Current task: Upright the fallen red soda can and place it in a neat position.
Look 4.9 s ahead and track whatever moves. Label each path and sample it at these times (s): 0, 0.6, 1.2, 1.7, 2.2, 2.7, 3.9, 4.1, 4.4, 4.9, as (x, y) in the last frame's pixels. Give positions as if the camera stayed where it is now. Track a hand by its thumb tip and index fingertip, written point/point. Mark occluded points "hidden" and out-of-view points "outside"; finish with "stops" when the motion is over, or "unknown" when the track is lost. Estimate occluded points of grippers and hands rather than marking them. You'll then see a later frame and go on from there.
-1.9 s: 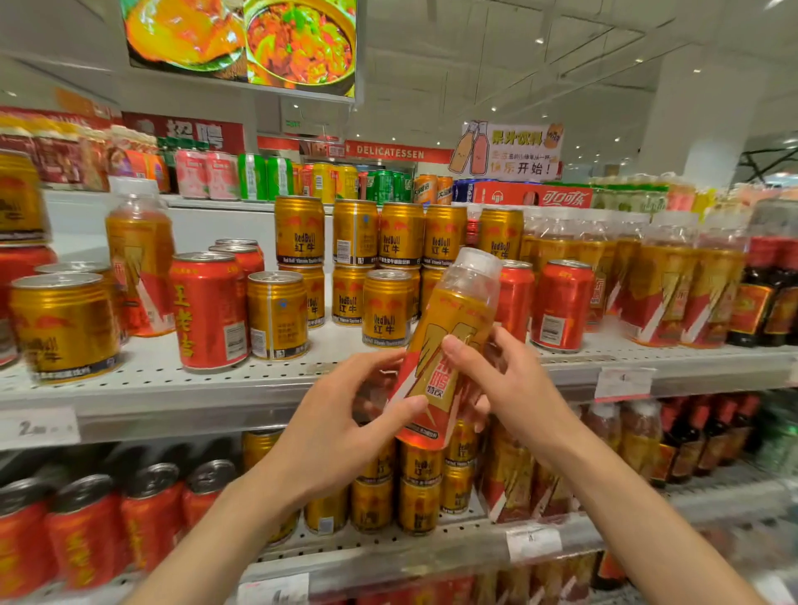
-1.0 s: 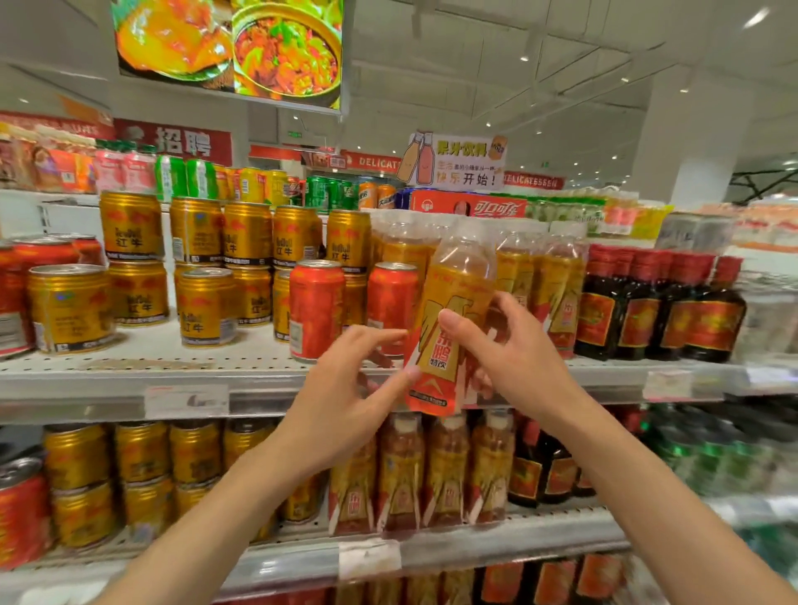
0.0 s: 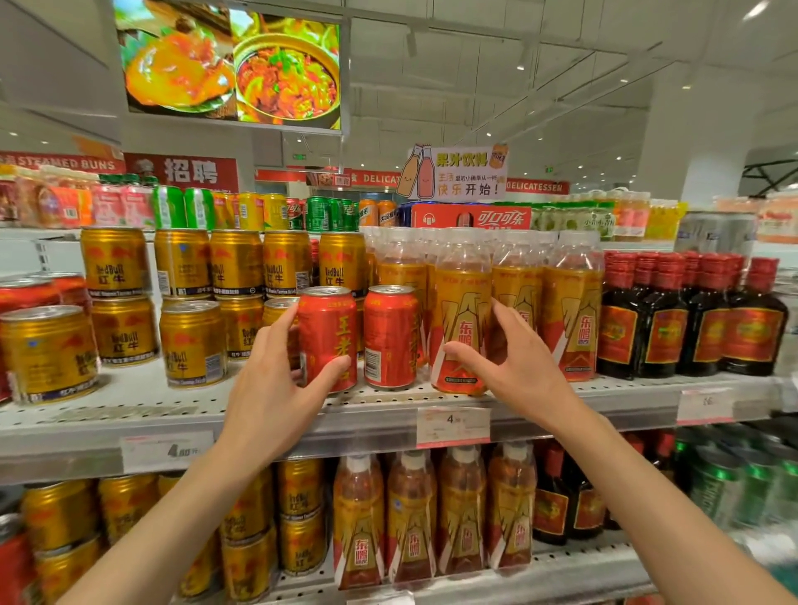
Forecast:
red soda can: (390, 337) (389, 337) (397, 347) (359, 412) (105, 468) outside outside outside outside outside
left hand: (345, 357)/(297, 296) (324, 370)/(298, 317) (312, 376)/(293, 340) (326, 457)/(319, 388) outside/(27, 428) outside outside outside outside outside
right hand: (449, 344)/(491, 291) (392, 319)/(406, 288) (403, 310)/(444, 321) (380, 369)/(387, 360) (77, 445)/(147, 426) outside outside outside outside outside

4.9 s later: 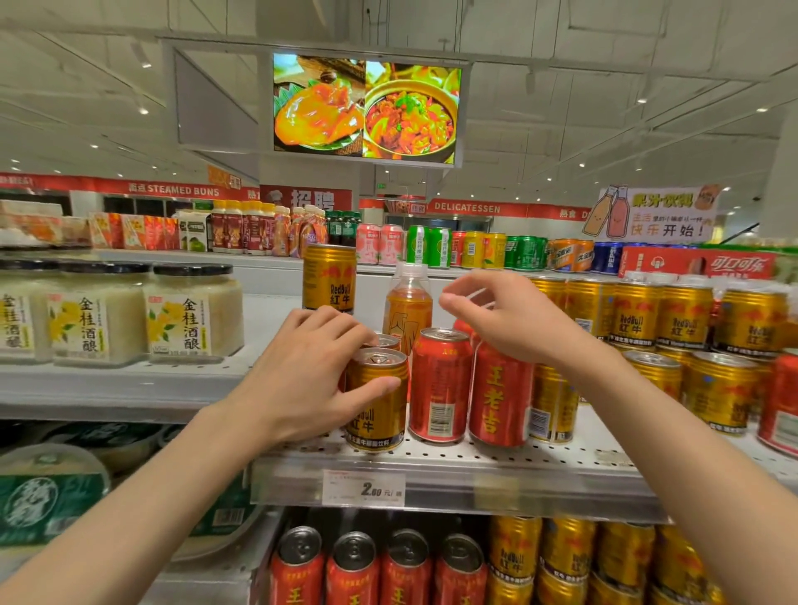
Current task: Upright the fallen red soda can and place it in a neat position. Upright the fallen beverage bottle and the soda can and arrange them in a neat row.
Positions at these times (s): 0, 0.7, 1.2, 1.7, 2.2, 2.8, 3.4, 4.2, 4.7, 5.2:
amber energy drink bottle: (408, 314) (415, 310) (461, 247) (489, 306) (611, 414) outside outside outside outside outside
red soda can: (783, 402) (783, 402) (783, 402) (783, 402) (783, 402) (783, 402) (783, 402) (783, 402) (783, 402) outside
left hand: (400, 378)/(377, 351) (400, 375)/(379, 354) (408, 346)/(381, 292) (425, 355)/(405, 278) (586, 486)/(552, 388) outside outside outside (796, 431)/(790, 409) (784, 455)/(755, 456)
right hand: (438, 295)/(438, 294) (394, 303)/(423, 282) (475, 215)/(507, 209) (532, 277)/(531, 281) (708, 410)/(690, 383) outside outside outside outside outside

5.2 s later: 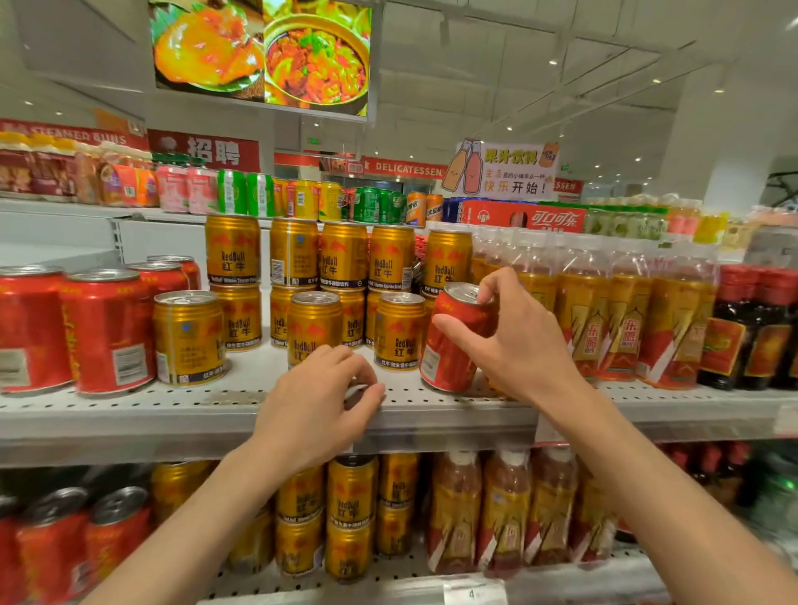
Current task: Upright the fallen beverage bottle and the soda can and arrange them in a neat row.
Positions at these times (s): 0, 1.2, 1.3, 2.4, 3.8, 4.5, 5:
red soda can: (454, 338) (233, 413) (177, 408) outside (40, 318) stops
gold Red Bull can: outside outside outside outside outside outside (78, 377)
left hand: (387, 384)/(376, 387) (172, 479)/(174, 383) (95, 484)/(104, 383) outside outside outside outside
right hand: (437, 316)/(482, 302) (244, 390)/(262, 362) (179, 389)/(203, 358) outside outside outside (29, 353)/(90, 367)

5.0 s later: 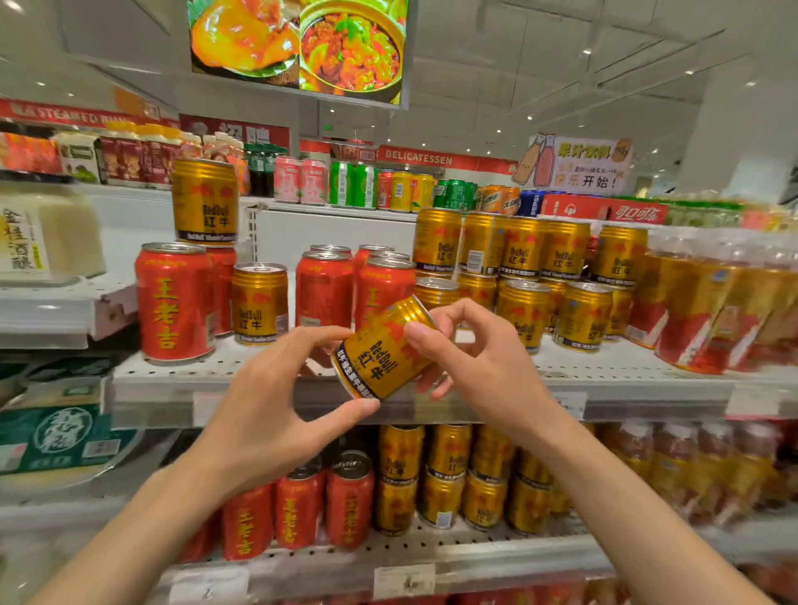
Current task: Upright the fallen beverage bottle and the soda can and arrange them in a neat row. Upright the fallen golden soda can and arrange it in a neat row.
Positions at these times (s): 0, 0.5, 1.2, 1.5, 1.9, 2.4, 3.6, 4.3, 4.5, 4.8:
gold Red Bull can: (385, 351) (561, 334) (594, 335) (611, 336) (606, 333) (597, 327) stops
left hand: (372, 407)/(356, 337) (601, 383)/(560, 323) (549, 323)/(525, 269) (572, 326)/(547, 270) (573, 325)/(551, 271) (541, 431)/(531, 388) (150, 415)/(160, 372) (160, 272)/(168, 249) stops
right hand: (411, 327)/(443, 341) (624, 310)/(637, 319) (618, 312)/(632, 301) (630, 312)/(645, 301) (635, 323)/(646, 297) (630, 433)/(624, 411) (309, 400)/(311, 381) (193, 192)/(204, 150) (178, 184)/(201, 159) (194, 172)/(226, 166)

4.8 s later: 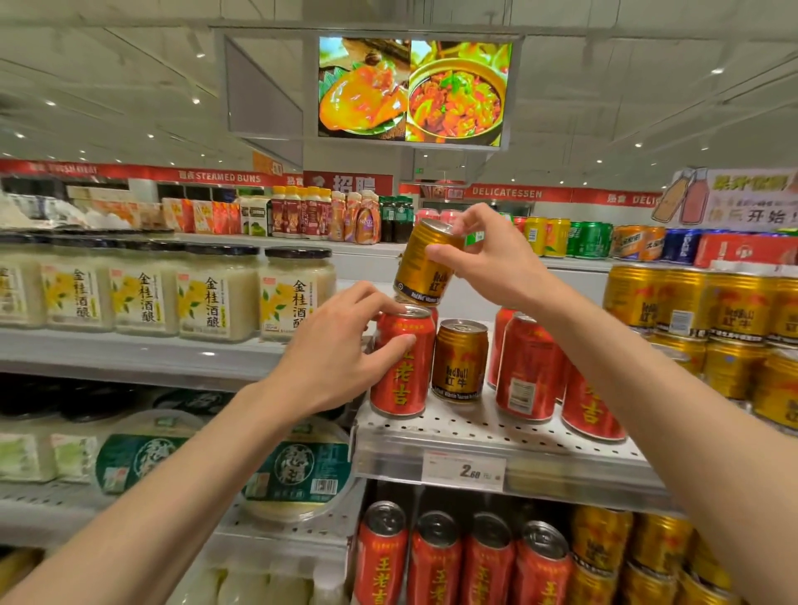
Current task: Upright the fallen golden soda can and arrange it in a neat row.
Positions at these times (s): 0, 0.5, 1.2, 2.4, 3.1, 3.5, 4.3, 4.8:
gold Red Bull can: (426, 263) (488, 291) (679, 449) outside stops
left hand: (419, 334)/(404, 316) (470, 350)/(438, 285) (690, 518)/(649, 424) outside outside outside/(560, 604) (433, 433)/(428, 378) (409, 378)/(410, 312)
right hand: (429, 244)/(451, 236) (514, 269)/(539, 271) (755, 445)/(764, 453) outside outside outside (509, 414)/(509, 383) (452, 357)/(468, 340)

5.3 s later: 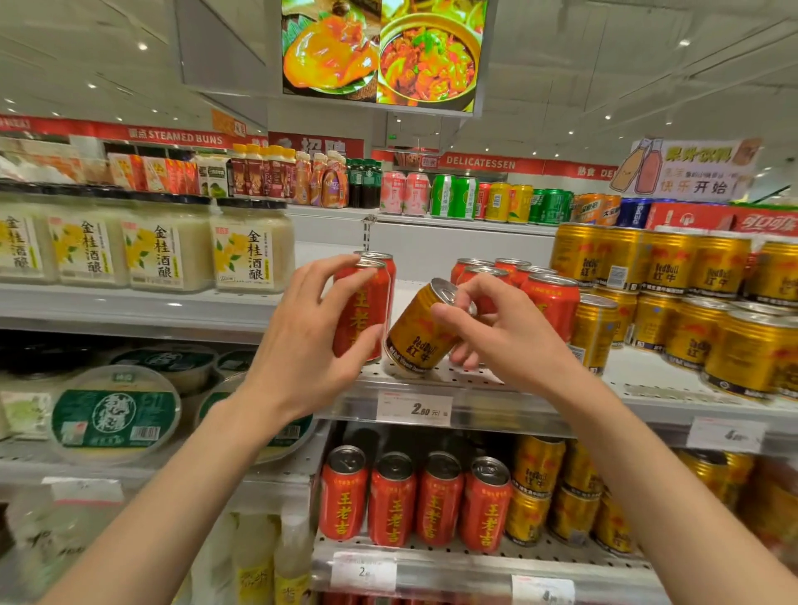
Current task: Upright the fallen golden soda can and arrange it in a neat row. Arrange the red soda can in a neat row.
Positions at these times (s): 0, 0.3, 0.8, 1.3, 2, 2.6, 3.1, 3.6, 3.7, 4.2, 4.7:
gold Red Bull can: (426, 327) (441, 352) (508, 389) (688, 382) (666, 348) (677, 344) stops
gold Red Bull can: (592, 333) (592, 333) (592, 333) (592, 333) (592, 333) (591, 334) (600, 334) (614, 330) stops
left hand: (381, 330)/(369, 270) (437, 398)/(416, 325) (512, 437)/(494, 367) (722, 433)/(679, 366) (717, 375)/(645, 318) (629, 336)/(606, 291) (654, 327)/(626, 302) (661, 342)/(656, 291) (670, 351)/(661, 302) (639, 495)/(630, 460) (487, 537)/(488, 507)
right hand: (435, 307)/(455, 313) (472, 327)/(484, 344) (556, 367)/(560, 379) (756, 356)/(745, 366) (793, 341)/(768, 322) (747, 342)/(719, 315) (714, 339)/(693, 308) (730, 346)/(715, 308) (745, 359)/(733, 317) (754, 512)/(747, 496) (614, 560)/(609, 549)

